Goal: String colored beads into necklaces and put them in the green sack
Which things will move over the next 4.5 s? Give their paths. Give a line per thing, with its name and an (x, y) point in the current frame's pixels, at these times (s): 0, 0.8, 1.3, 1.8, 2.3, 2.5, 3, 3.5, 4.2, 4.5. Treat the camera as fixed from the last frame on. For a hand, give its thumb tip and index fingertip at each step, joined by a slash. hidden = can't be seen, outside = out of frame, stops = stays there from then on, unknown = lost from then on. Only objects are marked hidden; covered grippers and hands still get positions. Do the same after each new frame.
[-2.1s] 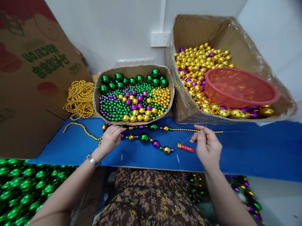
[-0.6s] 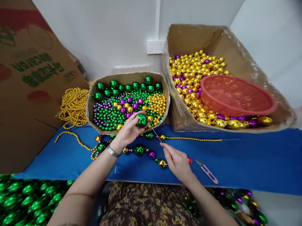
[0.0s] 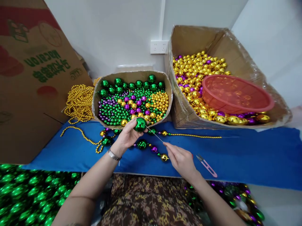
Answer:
long metal beading needle: (157, 137) (158, 146) (157, 138) (159, 133) (167, 129) (168, 127) (162, 131) (167, 148) (159, 134) (158, 134)
large green bead: (140, 125) (147, 140) (163, 143) (166, 140) (175, 137) (175, 136) (169, 139) (167, 148) (172, 151) (172, 151)
small gold bead: hidden hidden hidden hidden hidden (160, 117) (155, 122) hidden hidden hidden
left hand: (137, 120)/(142, 119) (153, 142)/(150, 132) (146, 123)/(148, 119) (157, 108)/(158, 107) (164, 107)/(165, 106) (158, 115)/(159, 113) (155, 122)/(156, 119) (162, 142)/(163, 142) (135, 111)/(135, 109) (138, 112)/(139, 109)
right hand: (168, 149)/(162, 142) (167, 153)/(162, 149) (170, 151)/(166, 149) (174, 149)/(169, 146) (179, 147)/(175, 144) (179, 146)/(175, 144) (177, 148)/(173, 146) (175, 150)/(173, 147) (170, 145)/(165, 142) (168, 146)/(163, 143)

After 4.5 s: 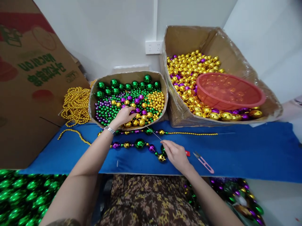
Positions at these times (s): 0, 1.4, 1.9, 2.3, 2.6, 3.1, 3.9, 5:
long metal beading needle: (155, 134) (156, 137) (159, 130) (162, 129) (163, 128) (160, 130) (175, 140) (203, 153)
medium purple bead: hidden (149, 128) (164, 137) (167, 137) (168, 136) (165, 137) (173, 138) hidden
left hand: (134, 113)/(136, 110) (148, 123)/(148, 122) (154, 111)/(154, 110) (153, 108)/(155, 106) (154, 109)/(156, 107) (152, 118)/(153, 116) (171, 132)/(171, 131) (174, 141)/(175, 143)
right hand: (164, 145)/(160, 142) (164, 146)/(160, 143) (168, 144)/(164, 142) (171, 143)/(167, 142) (172, 143)/(169, 142) (170, 144)/(167, 143) (175, 143)/(173, 144) (195, 132)/(195, 127)

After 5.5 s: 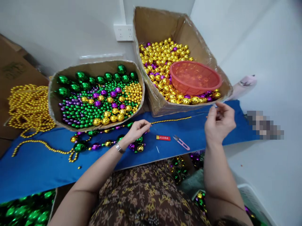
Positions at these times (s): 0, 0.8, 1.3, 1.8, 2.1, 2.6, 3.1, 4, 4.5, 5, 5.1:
multicolored bead necklace: (113, 137) (112, 136) (111, 137) (110, 138) (112, 140) (109, 141) (109, 143) (109, 154) (110, 149) (110, 145) (108, 146)
left hand: (151, 125)/(150, 128) (147, 119)/(146, 121) (144, 119)/(144, 121) (142, 121)/(142, 123) (141, 120)/(141, 122) (143, 127)/(142, 130) (144, 124)/(142, 127) (149, 115)/(145, 119) (151, 130)/(147, 133) (147, 128)/(143, 135) (144, 126)/(140, 134)
right hand: (211, 107)/(213, 102) (191, 118)/(188, 114) (184, 115)/(184, 114) (193, 116)/(190, 115) (172, 117)/(170, 116) (141, 122)/(135, 120) (154, 121)/(156, 126) outside/(149, 20) (55, 60)/(65, 82) unknown

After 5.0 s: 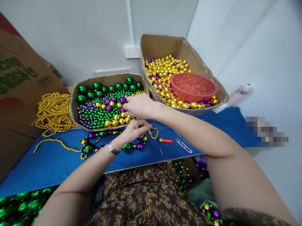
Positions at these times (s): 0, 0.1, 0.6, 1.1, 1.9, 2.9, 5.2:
multicolored bead necklace: (120, 140) (119, 141) (117, 139) (117, 139) (118, 139) (118, 142) (119, 115)
left hand: (152, 126)/(148, 132) (149, 124)/(146, 131) (145, 126)/(148, 123) (140, 128)/(149, 122) (144, 128)/(151, 123) (129, 123)/(130, 129) outside

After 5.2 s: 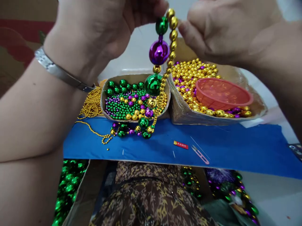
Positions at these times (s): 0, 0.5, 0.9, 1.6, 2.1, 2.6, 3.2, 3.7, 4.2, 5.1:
multicolored bead necklace: (151, 107) (154, 118) (155, 131) (150, 131) (148, 131) (147, 131) (148, 131) (147, 130) (142, 133) (140, 132)
large green bead: (153, 85) (162, 107) (166, 122) (167, 124) (167, 123) (164, 122) hidden hidden (163, 121) (157, 121)
medium purple bead: (159, 52) (160, 94) (163, 113) (166, 119) hidden hidden hidden hidden (159, 123) (153, 123)
left hand: outside (160, 57)/(152, 73) (168, 99)/(163, 106) (169, 98)/(164, 106) (170, 104)/(164, 111) (162, 101)/(159, 109) (164, 115)/(157, 120) (159, 110)/(156, 115) (160, 122)/(158, 127) (150, 123)/(151, 126)
right hand: (180, 30)/(200, 47) (165, 88)/(180, 92) (169, 108)/(176, 111) (176, 113)/(176, 120) (169, 116)/(176, 120) (169, 122)/(166, 118) (162, 118)/(158, 113) (161, 127)/(159, 118) (162, 126)/(159, 123) (161, 122)/(161, 124)

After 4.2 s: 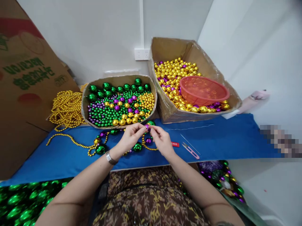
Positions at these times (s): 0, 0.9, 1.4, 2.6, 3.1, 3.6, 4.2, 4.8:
large green bead: (151, 125) (145, 125) hidden (142, 127) (146, 127) stops
medium purple bead: (147, 127) (141, 128) hidden (136, 131) (142, 127) (142, 128) (142, 131) (139, 131)
left hand: (148, 127)/(146, 132) (138, 128)/(139, 131) (137, 131)/(139, 129) (133, 131)/(133, 136) (129, 125)/(129, 131) (131, 128)/(133, 133) (140, 130)/(142, 133) (137, 128)/(139, 129)
right hand: (151, 129)/(148, 127) (149, 125)/(150, 127) (142, 127)/(143, 130) (147, 128)/(147, 131) (157, 118)/(158, 123) (155, 126)/(154, 131) (140, 123)/(136, 123) (140, 133)/(139, 133)

